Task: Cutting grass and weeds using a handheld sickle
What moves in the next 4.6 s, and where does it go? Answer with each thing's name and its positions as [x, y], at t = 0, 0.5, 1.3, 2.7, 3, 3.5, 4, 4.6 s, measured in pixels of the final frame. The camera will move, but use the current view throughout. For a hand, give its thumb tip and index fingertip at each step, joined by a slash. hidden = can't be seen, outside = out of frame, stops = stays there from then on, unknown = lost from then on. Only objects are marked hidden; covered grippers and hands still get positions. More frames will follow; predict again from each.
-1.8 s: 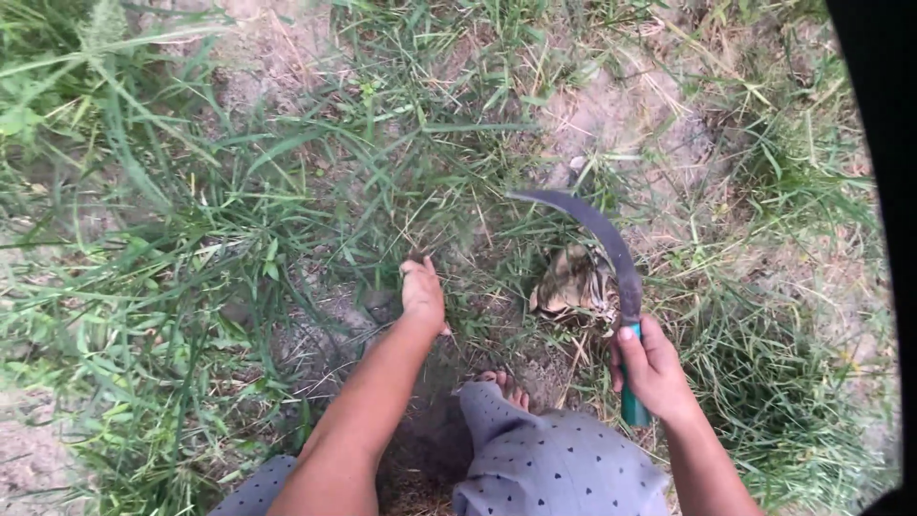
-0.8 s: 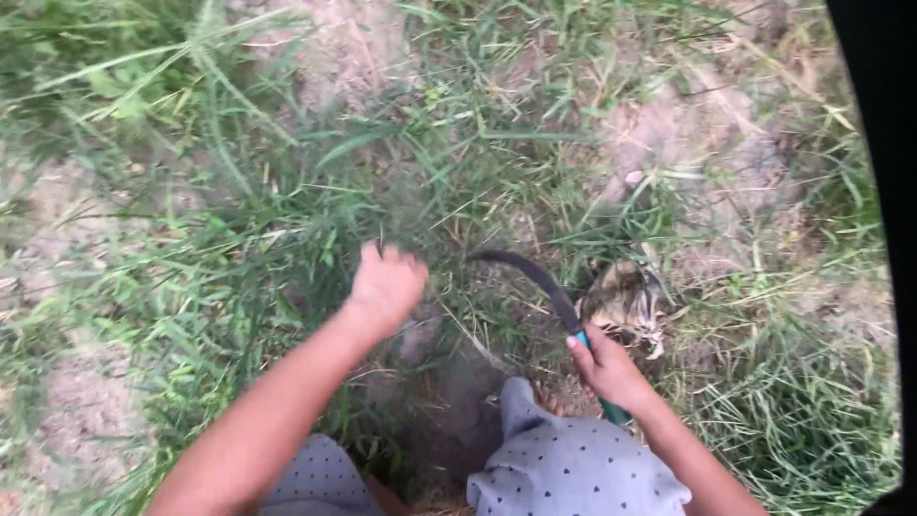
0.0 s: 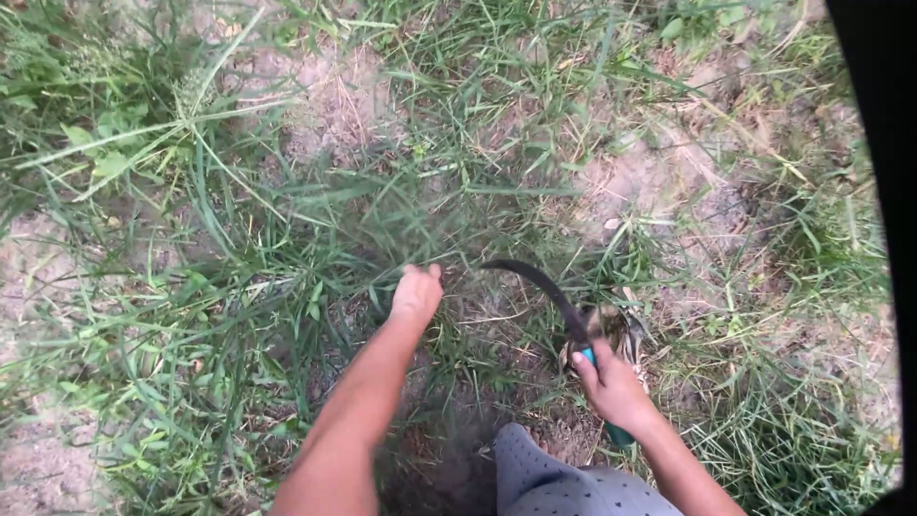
sickle with teal handle: [567, 314] [487, 315] [618, 319] [661, 285] [626, 263] [612, 286] [558, 287] [657, 287]
bunch of cut grass: [398, 252] [362, 261] [78, 174] [491, 196] [464, 209] [407, 212] [363, 239] [347, 290]
left hand: [428, 291]/[433, 274] [401, 299]/[399, 298] outside [524, 225]/[542, 204] [503, 231]/[501, 223] [459, 221]/[459, 224] [416, 265]/[424, 258] [402, 310]/[407, 306]
right hand: [579, 358]/[584, 352] [495, 336]/[499, 341] [635, 369]/[638, 383] [654, 336]/[665, 332] [625, 290]/[635, 292] [615, 322]/[623, 317] [562, 316]/[568, 319] [648, 335]/[641, 346]

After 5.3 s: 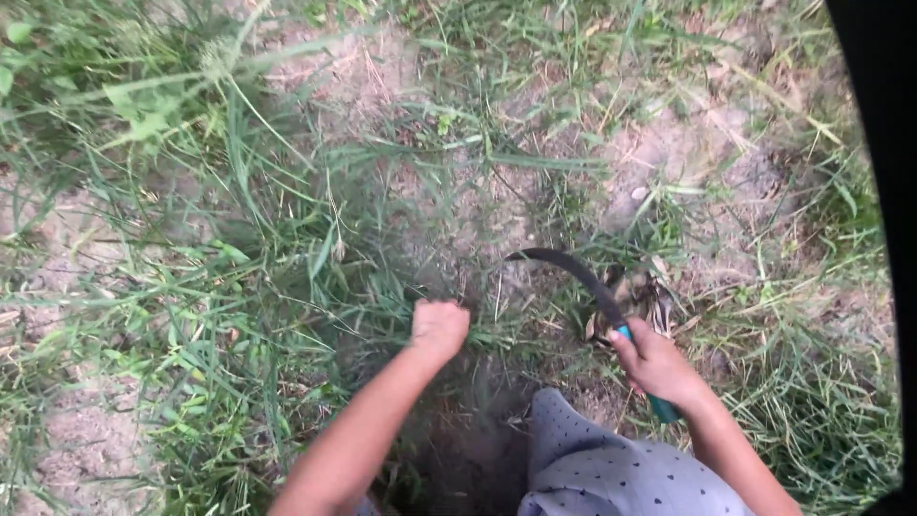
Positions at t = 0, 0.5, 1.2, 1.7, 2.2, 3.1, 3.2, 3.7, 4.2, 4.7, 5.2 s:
sickle with teal handle: [603, 300] [596, 358] [572, 278] [549, 268] [647, 238] [502, 234] [499, 236] [468, 245] [377, 242] [360, 258] [367, 276]
bunch of cut grass: [401, 294] [374, 276] [372, 232] [361, 253] outside [308, 218] [303, 217] [256, 251] [237, 223] [232, 229] [234, 231]
left hand: [454, 326]/[456, 327] [418, 290]/[418, 285] [421, 259]/[420, 238] [418, 283]/[418, 270] [31, 308]/[30, 259] [365, 240]/[376, 225] [354, 241]/[362, 219] [311, 258]/[313, 259] [294, 236]/[297, 239] [286, 235]/[291, 231] [291, 234]/[300, 232]
right hand: [609, 337]/[613, 344] [615, 390]/[617, 397] [584, 311]/[595, 304] [558, 296]/[569, 290] [649, 295]/[659, 308] [509, 265]/[525, 266] [507, 266]/[524, 262] [473, 271]/[493, 272] [376, 264]/[397, 273] [358, 274]/[368, 283] [374, 300]/[384, 313]

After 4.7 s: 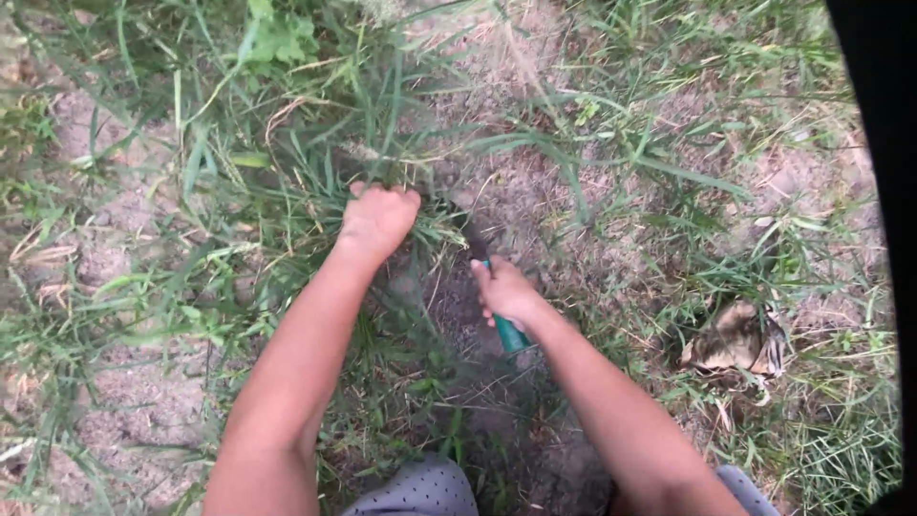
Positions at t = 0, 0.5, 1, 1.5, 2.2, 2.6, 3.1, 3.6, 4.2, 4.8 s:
sickle with teal handle: [477, 247] [484, 267] [523, 279] [550, 300] [483, 277] [663, 211] [622, 212] [614, 236] [565, 264] [552, 263]
bunch of cut grass: [341, 193] [340, 195] [343, 195] [306, 164] [293, 194] [32, 138] [317, 276] [371, 253] [357, 284] [372, 287]
left hand: [398, 209]/[401, 205] [402, 208]/[407, 207] [410, 197]/[412, 201] [368, 191]/[363, 187] [339, 198]/[351, 186] [96, 190]/[53, 169] [378, 302]/[391, 294] [447, 269]/[423, 216] [426, 288]/[425, 287] [444, 302]/[464, 280]
right hand: [477, 264]/[480, 275] [490, 295]/[495, 310] [525, 303]/[528, 317] [558, 322]/[561, 326] [495, 300]/[500, 312] [670, 261]/[660, 280] [628, 255]/[623, 270] [616, 275]/[617, 291] [570, 299]/[573, 304] [556, 298]/[570, 303]

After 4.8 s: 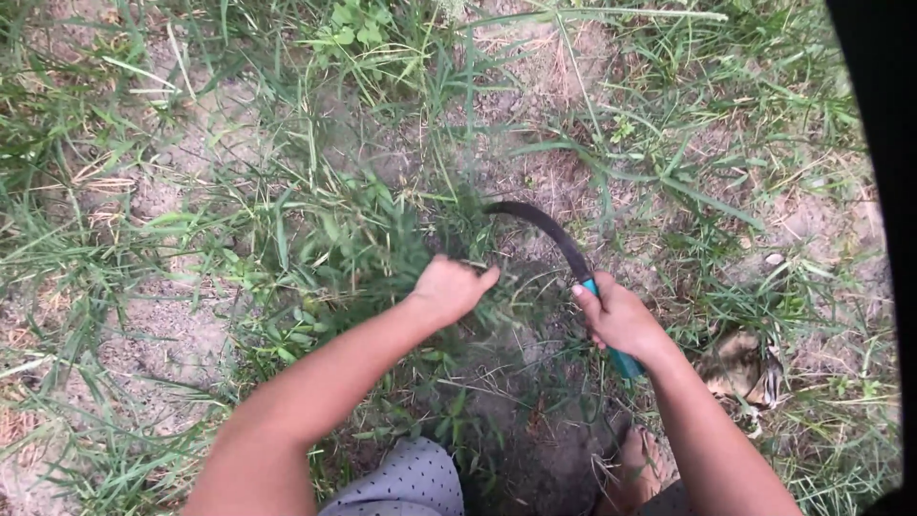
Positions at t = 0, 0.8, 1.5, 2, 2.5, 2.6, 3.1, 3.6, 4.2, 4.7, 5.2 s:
sickle with teal handle: [575, 259] [654, 245] [668, 242] [588, 243] [507, 261] [563, 261] [567, 235] [469, 245] [557, 244] [529, 238] [522, 259]
bunch of cut grass: [401, 261] [359, 239] [376, 216] [313, 216] [312, 189] [254, 151] [316, 233] [324, 221] [142, 179] [289, 302] [292, 306]
left hand: [466, 286]/[487, 269] [422, 271]/[421, 272] [435, 233]/[436, 236] [371, 222]/[371, 221] [350, 197]/[348, 198] [298, 169]/[295, 169] [378, 252]/[374, 233] [385, 233]/[382, 230] [152, 198]/[154, 206] [346, 321]/[369, 313] [354, 321]/[362, 305]
right hand: [574, 291]/[586, 299] [648, 292]/[654, 293] [665, 285]/[664, 291] [588, 282]/[594, 290] [511, 285]/[519, 288] [565, 284]/[572, 293] [570, 274]/[574, 288] [476, 273]/[486, 276] [564, 282]/[570, 297] [540, 283]/[548, 293] [535, 303]/[541, 308]

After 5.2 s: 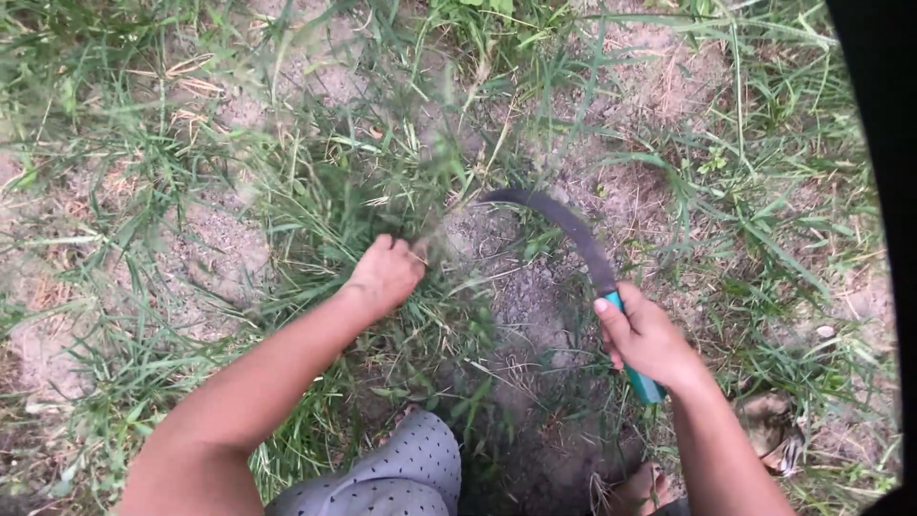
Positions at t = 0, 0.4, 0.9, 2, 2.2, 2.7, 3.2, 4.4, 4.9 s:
sickle with teal handle: [595, 259] [577, 253] [497, 338] [640, 278] [633, 273] [583, 252] [506, 193] [600, 204] [619, 183]
bunch of cut grass: [347, 247] [318, 249] [328, 271] [338, 162] [337, 156] [307, 188] [323, 165] [215, 92] outside
left hand: [402, 277]/[411, 264] [372, 283]/[375, 276] [363, 313]/[372, 312] [401, 162]/[412, 139] [394, 164]/[395, 147] [371, 184]/[369, 179] [392, 184]/[392, 175] [250, 104]/[264, 99] outside
right hand: [597, 306]/[600, 313] [583, 299]/[588, 304] [517, 365]/[525, 367] [651, 333]/[652, 345] [641, 327]/[643, 340] [590, 307]/[590, 312] [506, 227]/[516, 232] [603, 252]/[594, 263] [637, 247]/[636, 256]

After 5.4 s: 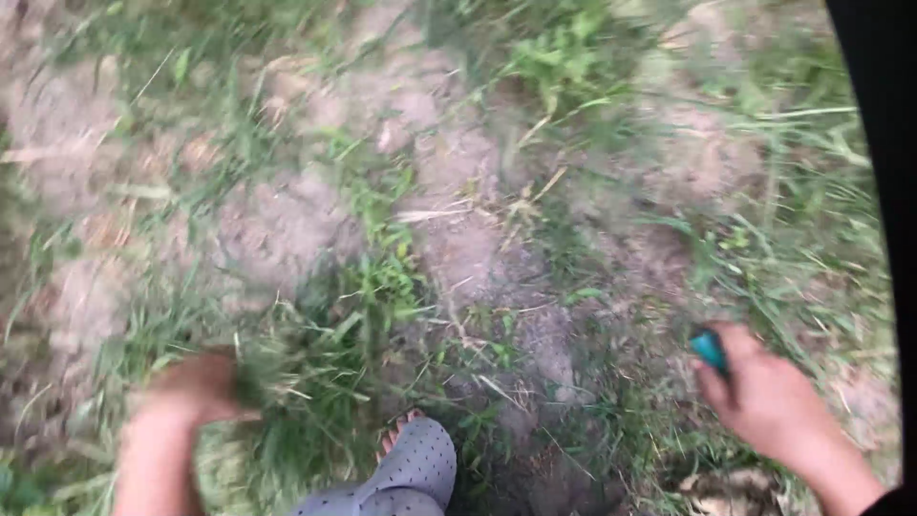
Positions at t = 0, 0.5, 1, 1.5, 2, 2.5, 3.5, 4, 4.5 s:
sickle with teal handle: [708, 347] [689, 121] [699, 85] [683, 98] [881, 113] outside outside outside outside
bunch of cut grass: [258, 401] [287, 288] [287, 288] [287, 288] [287, 288] [287, 288] hidden hidden hidden
left hand: [256, 405]/[233, 356] [830, 315]/[887, 181] [847, 211]/[861, 47] [867, 198]/[901, 0] outside outside outside outside [824, 312]/[793, 259]
right hand: [699, 363]/[713, 336] [710, 237]/[751, 205] [622, 122]/[657, 94] [708, 209]/[734, 192] [897, 293]/outside outside outside outside outside

